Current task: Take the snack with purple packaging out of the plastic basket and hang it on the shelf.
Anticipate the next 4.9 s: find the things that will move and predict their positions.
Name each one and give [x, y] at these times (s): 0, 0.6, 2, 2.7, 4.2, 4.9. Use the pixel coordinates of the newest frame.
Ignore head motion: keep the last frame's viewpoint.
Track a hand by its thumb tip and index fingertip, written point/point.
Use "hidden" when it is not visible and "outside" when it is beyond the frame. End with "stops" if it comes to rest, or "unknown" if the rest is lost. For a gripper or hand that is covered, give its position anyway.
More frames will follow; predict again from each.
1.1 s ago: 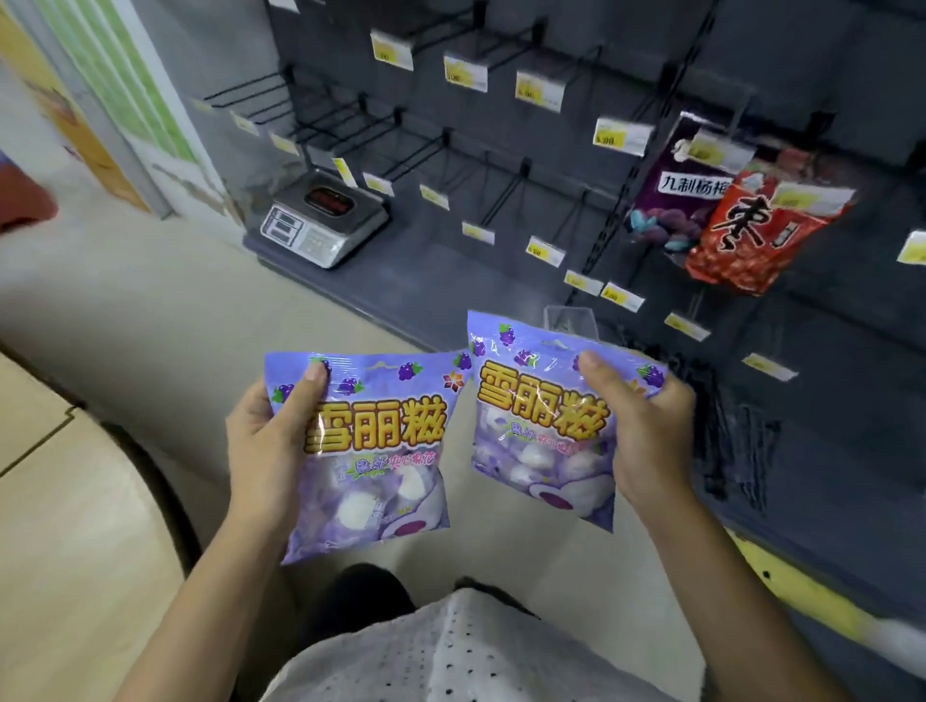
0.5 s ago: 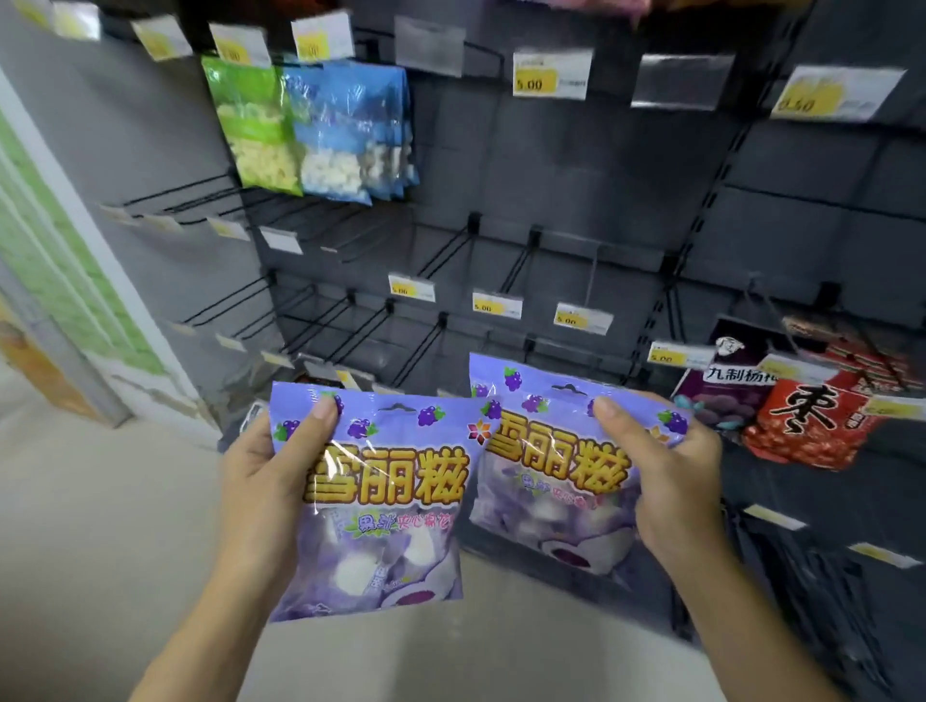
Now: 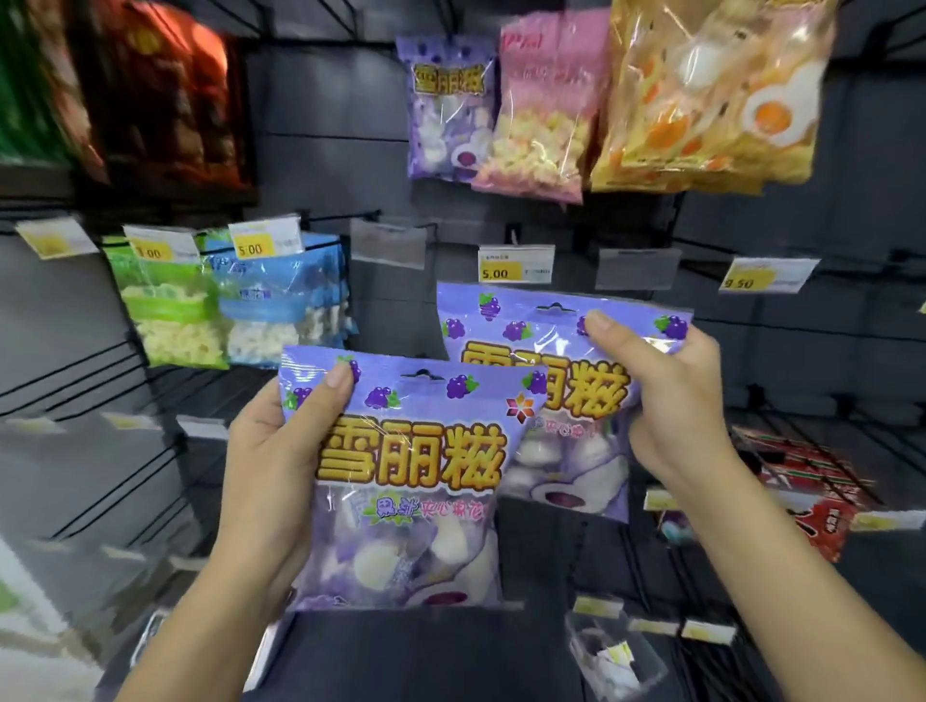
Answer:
purple marshmallow bag: [405, 485] [282, 173] [353, 100] [358, 98] [354, 123] [371, 115]
purple marshmallow bag: [557, 398] [383, 48] [433, 7] outside [429, 17] outside
left hand: [349, 381]/[370, 383] [240, 40]/[272, 56] outside outside outside outside
right hand: [583, 323]/[590, 326] outside outside outside outside outside

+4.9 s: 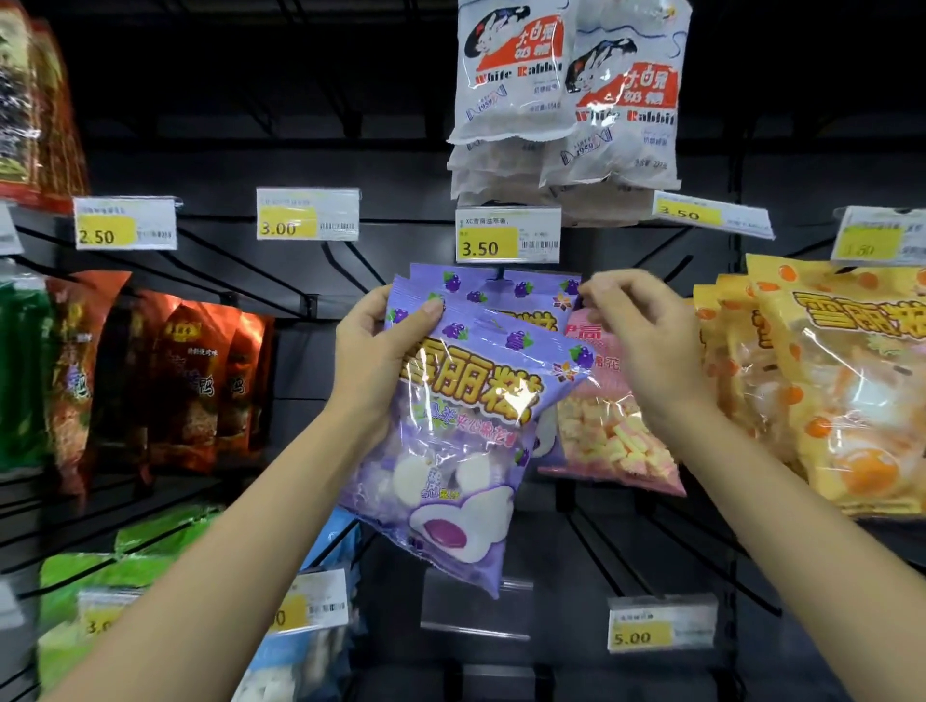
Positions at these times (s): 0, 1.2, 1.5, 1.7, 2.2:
purple marshmallow bag: [456, 430] [490, 381] [495, 378] [494, 371] [490, 378]
left hand: [438, 311]/[433, 298] [451, 278]/[446, 287] [472, 380]/[427, 314] [472, 389]/[448, 327] [473, 386]/[454, 347]
right hand: [582, 289]/[576, 295] [542, 282]/[551, 277] [536, 348]/[584, 278] [531, 366]/[571, 305] [512, 369]/[532, 339]

